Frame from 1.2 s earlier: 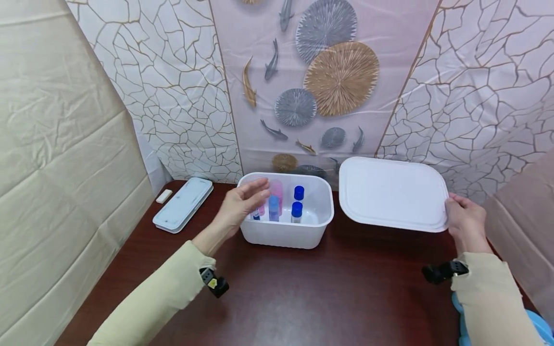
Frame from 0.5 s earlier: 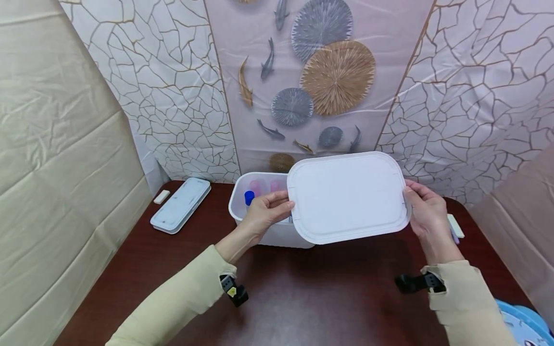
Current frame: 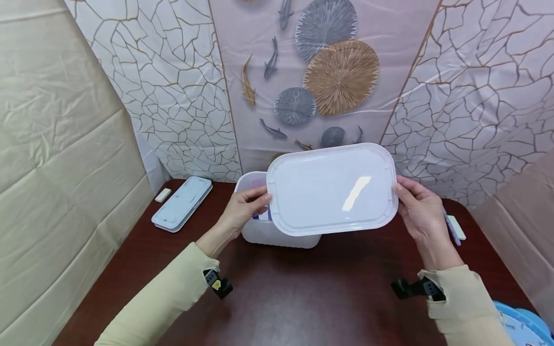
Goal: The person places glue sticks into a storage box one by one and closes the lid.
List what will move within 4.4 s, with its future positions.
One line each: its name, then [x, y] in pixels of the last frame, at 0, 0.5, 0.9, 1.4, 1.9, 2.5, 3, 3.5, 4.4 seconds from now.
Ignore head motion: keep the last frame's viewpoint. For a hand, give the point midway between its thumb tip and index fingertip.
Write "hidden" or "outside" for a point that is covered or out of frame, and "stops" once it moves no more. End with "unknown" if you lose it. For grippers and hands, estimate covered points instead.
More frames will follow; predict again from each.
white plastic box lid: [332, 189] [325, 176] [312, 180] [296, 184] [283, 186] [281, 192] [282, 196] [285, 198] [306, 205]
white plastic storage box: [280, 217] [280, 217] [280, 217] [280, 217] [280, 217] [280, 217] [280, 217] [284, 219] [306, 225]
left hand: [276, 192] [263, 183] [255, 176] [245, 179] [239, 185] [239, 191] [241, 194] [242, 197] [263, 204]
right hand: [396, 180] [395, 176] [383, 182] [358, 187] [340, 190] [335, 195] [336, 199] [339, 202] [361, 208]

